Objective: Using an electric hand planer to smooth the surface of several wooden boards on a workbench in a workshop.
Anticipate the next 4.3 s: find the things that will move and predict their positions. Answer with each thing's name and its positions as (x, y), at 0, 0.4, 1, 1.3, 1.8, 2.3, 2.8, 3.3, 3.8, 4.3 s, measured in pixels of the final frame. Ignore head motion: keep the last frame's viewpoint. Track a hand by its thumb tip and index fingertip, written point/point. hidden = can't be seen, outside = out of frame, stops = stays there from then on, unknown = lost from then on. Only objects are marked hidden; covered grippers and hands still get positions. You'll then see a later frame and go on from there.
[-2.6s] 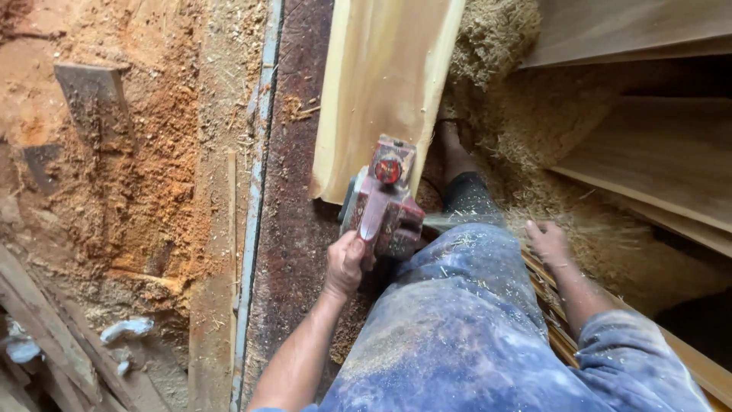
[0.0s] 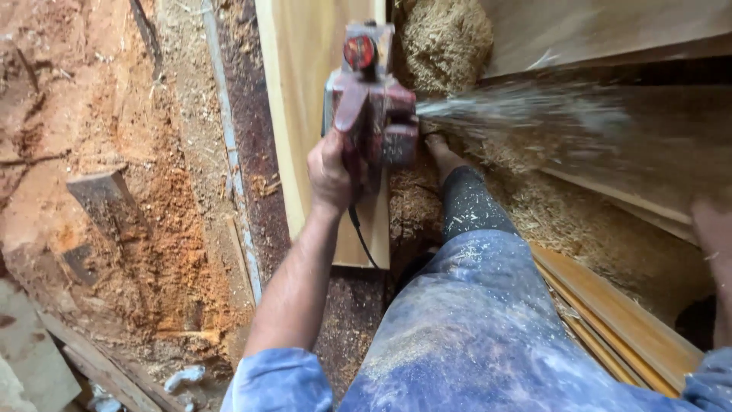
red electric hand planer: (364, 112) outside (262, 337) (277, 358) (278, 357) (277, 355) (279, 352) (277, 353) (273, 364) (274, 365)
pale-edged wooden board: (320, 97) (320, 97) (320, 97) (335, 102) (333, 156) (267, 128) (251, 121) (315, 128) (372, 97) (376, 113)
left hand: (359, 145)/(339, 128) outside (240, 360)/(277, 362) (265, 381)/(289, 371) (266, 375)/(296, 376) (265, 375)/(294, 372) (268, 374)/(292, 367) (271, 375)/(296, 368) (266, 386)/(294, 378) (266, 387)/(293, 378)

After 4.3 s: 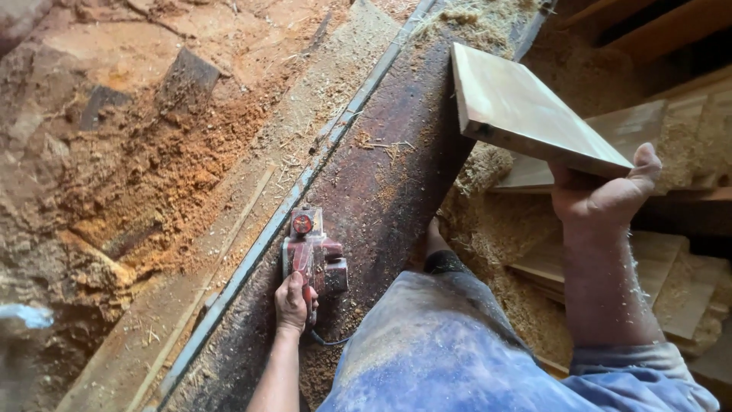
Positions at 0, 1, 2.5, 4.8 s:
red electric hand planer: (311, 260) (313, 275) (284, 274) (239, 375)
pale-edged wooden board: (528, 109) (440, 153) (395, 181) (366, 176)
left hand: (295, 273)/(310, 289) (290, 292)/(311, 308) (282, 304)/(302, 306) (244, 403)/(265, 400)
right hand: (647, 148)/(596, 121) (452, 224)/(439, 234) (355, 201)/(363, 166) (301, 211)/(298, 189)

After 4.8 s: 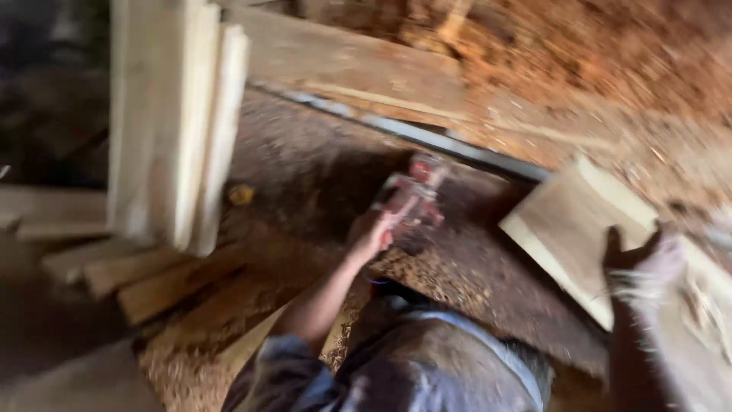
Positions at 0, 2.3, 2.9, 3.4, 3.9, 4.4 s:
red electric hand planer: (409, 200) (502, 244) (497, 248) (503, 241) hidden hidden
pale-edged wooden board: (635, 269) (658, 293) (658, 293) (658, 293) (658, 293) (711, 322)
left hand: (388, 214)/(391, 231) (476, 265)/(475, 249) (474, 269)/(479, 258) (479, 265)/(483, 249) unknown
right hand: (615, 226)/(658, 222) (585, 287)/(616, 280) (529, 216)/(543, 233) (536, 228)/(559, 218) (595, 375)/(622, 392) (627, 375)/(605, 372)

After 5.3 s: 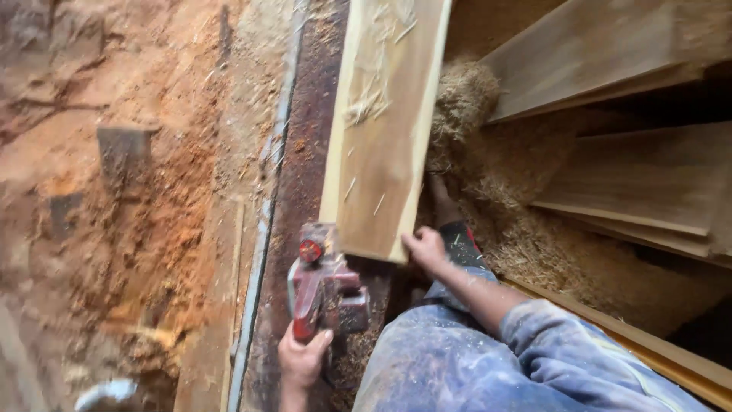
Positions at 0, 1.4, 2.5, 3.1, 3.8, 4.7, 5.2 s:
red electric hand planer: (323, 291) (420, 136) (413, 185) (455, 4) (375, 192) (349, 274) (356, 228)
left hand: (328, 331)/(318, 322) (423, 175)/(411, 167) (411, 223)/(401, 217) (446, 31)/(441, 28) (362, 207)/(372, 236) (336, 308)/(350, 312) (337, 261)/(352, 278)
right hand: (404, 235)/(413, 243) (516, 270)/(523, 275) (511, 258)/(516, 265) (527, 256)/(527, 265) (420, 192)/(429, 160) (363, 207)/(350, 185) (380, 127)/(376, 92)

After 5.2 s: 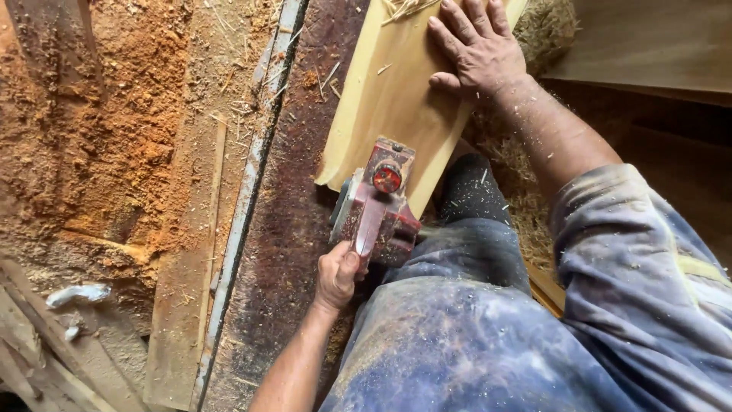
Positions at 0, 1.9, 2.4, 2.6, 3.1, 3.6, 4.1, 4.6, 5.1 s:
red electric hand planer: (377, 211) (399, 244) (436, 189) (462, 155) outside (495, 2) (355, 247) (360, 246) (403, 165)
left hand: (353, 255)/(363, 263) (378, 287)/(382, 291) (411, 226)/(412, 239) (431, 187)/(430, 207) outside (470, 21)/(466, 40) (347, 285)/(357, 297) (335, 294)/(349, 297) (377, 193)/(380, 215)

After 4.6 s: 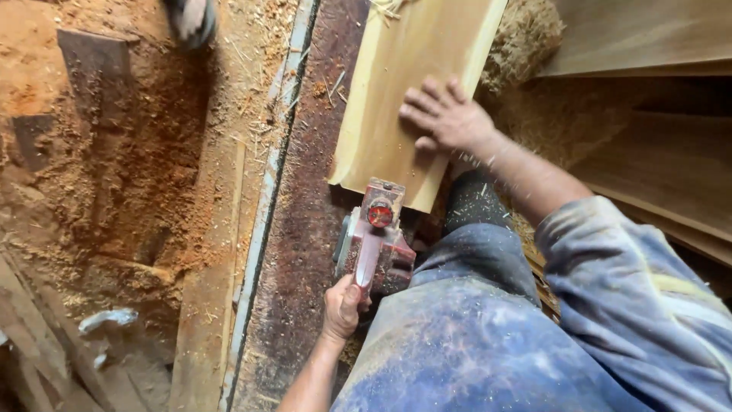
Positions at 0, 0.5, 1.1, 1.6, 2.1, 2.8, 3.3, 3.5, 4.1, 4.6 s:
red electric hand planer: (375, 240) (410, 156) outside (385, 134) (354, 185) outside (378, 169) (374, 180) outside (308, 192)
pale-edged wooden board: (421, 69) (421, 69) (421, 69) (421, 69) (441, 56) (458, 29) (438, 47) (437, 51) (455, 32) (438, 61)
left hand: (354, 285)/(368, 292) (387, 182)/(392, 205) outside (354, 165)/(368, 193) (332, 221)/(345, 240) outside (357, 200)/(366, 222) (354, 216)/(362, 231) outside (274, 213)/(309, 237)
right hand: (415, 146)/(401, 109) (465, 124)/(481, 96) (445, 168)/(454, 158) (445, 155)/(458, 147) (438, 154)/(449, 137) (442, 157)/(456, 135) (437, 158)/(450, 139) (437, 160)/(450, 139) (442, 158)/(454, 149) (461, 162)/(463, 165)

